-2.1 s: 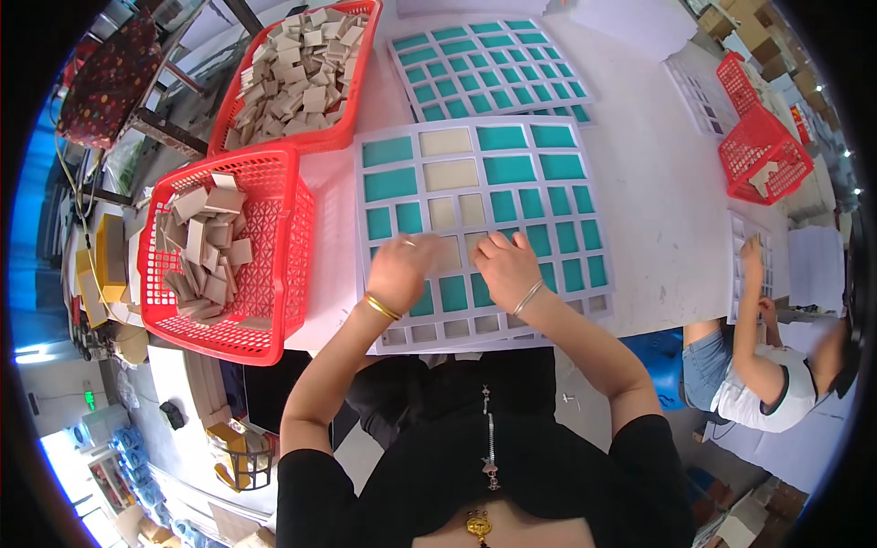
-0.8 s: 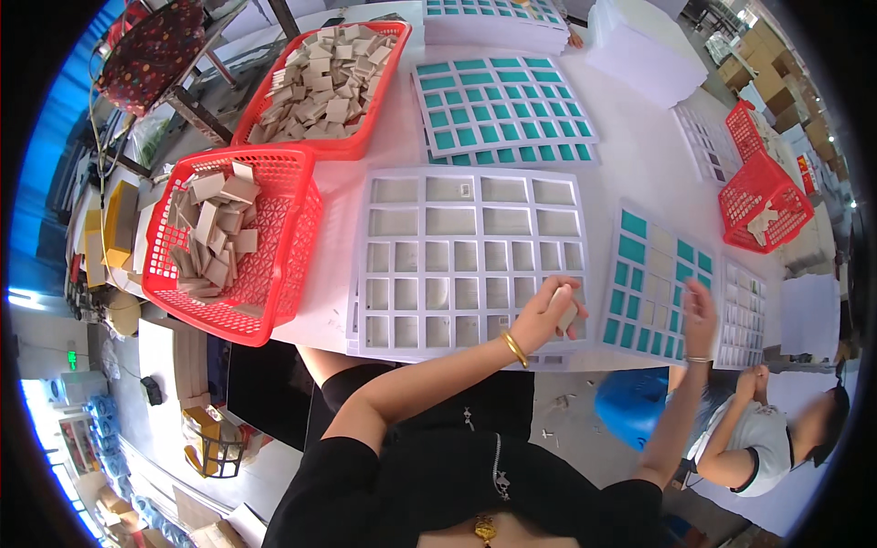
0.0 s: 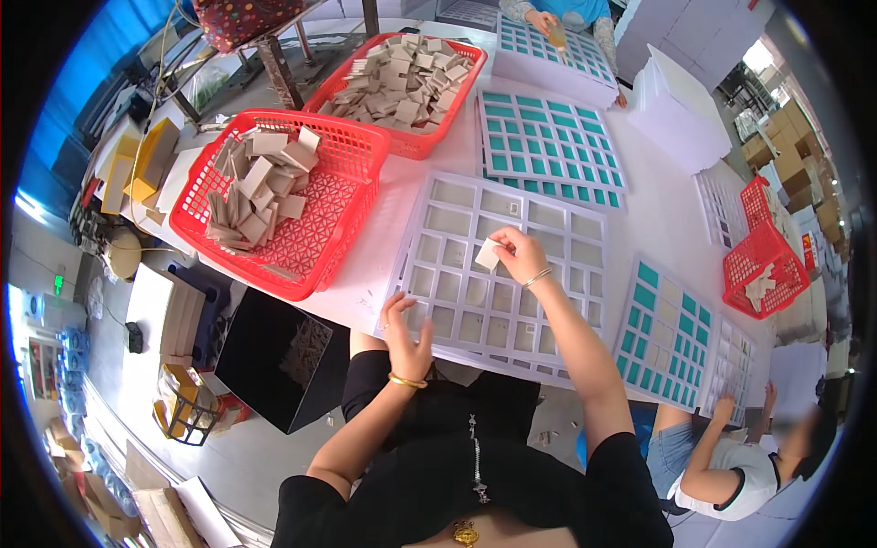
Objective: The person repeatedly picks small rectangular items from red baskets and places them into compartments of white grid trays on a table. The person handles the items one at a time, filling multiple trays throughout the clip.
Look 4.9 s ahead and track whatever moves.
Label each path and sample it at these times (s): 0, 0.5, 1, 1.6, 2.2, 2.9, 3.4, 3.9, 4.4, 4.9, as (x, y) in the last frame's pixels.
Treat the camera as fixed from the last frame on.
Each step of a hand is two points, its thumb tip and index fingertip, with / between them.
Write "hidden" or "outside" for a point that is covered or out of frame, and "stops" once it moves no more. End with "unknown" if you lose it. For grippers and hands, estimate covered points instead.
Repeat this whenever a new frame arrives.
bunch of small cardboard pieces: hidden hidden hidden hidden (380, 93) (474, 211) (444, 283) (452, 294) hidden hidden
small beige cardboard piece: hidden hidden hidden hidden hidden (518, 212) (506, 270) stops
small beige cardboard piece: hidden hidden hidden hidden hidden hidden hidden (477, 269) (520, 276) (505, 298)
left hand: (426, 322)/(411, 301) (396, 320)/(385, 295) (429, 135)/(427, 117) (412, 137)/(404, 103) (392, 95)/(386, 90) (471, 217)/(478, 204) (443, 287)/(445, 275) (469, 294)/(468, 285) (468, 286)/(463, 283) (468, 299)/(472, 290)
right hand: (495, 249)/(494, 239) (488, 264)/(486, 260) (485, 272)/(487, 272) (474, 286)/(474, 279) (472, 279)/(469, 275) (521, 213)/(529, 203) (511, 267)/(510, 258) (486, 276)/(489, 263) (528, 281)/(530, 272) (511, 301)/(508, 291)

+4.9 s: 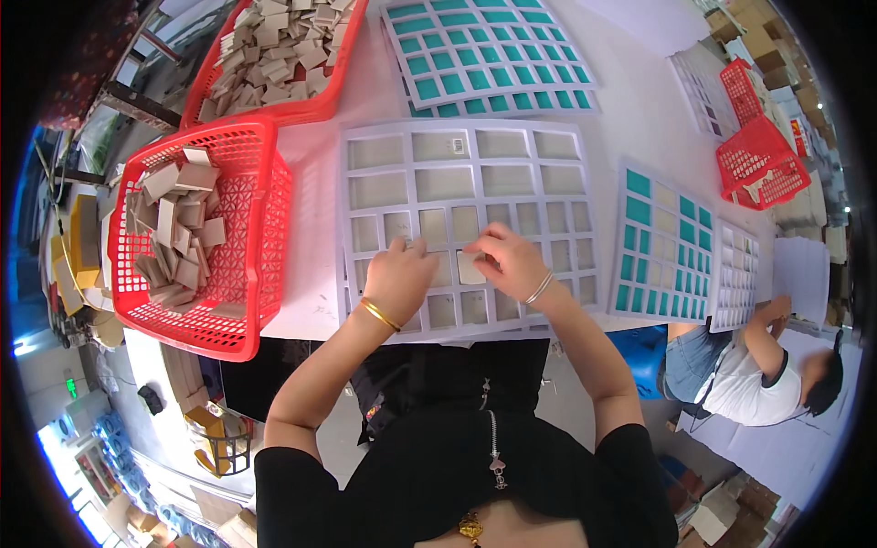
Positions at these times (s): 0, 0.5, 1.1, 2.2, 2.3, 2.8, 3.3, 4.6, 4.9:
large beige cardboard piece: hidden hidden hidden (248, 151) (325, 169) (523, 152) (442, 183) stops
large beige cardboard piece: hidden hidden hidden (230, 183) (293, 195) (445, 131) (430, 126) (435, 148) (435, 145)
left hand: (430, 273)/(431, 263) (186, 224)/(184, 210) (177, 189)/(171, 176) (214, 176)/(206, 177) (279, 180)/(268, 176) (427, 124)/(415, 130) (414, 142)/(410, 152) (408, 166)/(417, 148) (335, 208)/(333, 185)
right hand: (481, 263)/(474, 252) (486, 271)/(482, 267) (489, 278)/(482, 272) (467, 255)/(459, 236) (435, 225)/(436, 187) (538, 166)/(547, 147) (458, 184)/(458, 164) (450, 177)/(447, 152) (461, 163)/(462, 138)

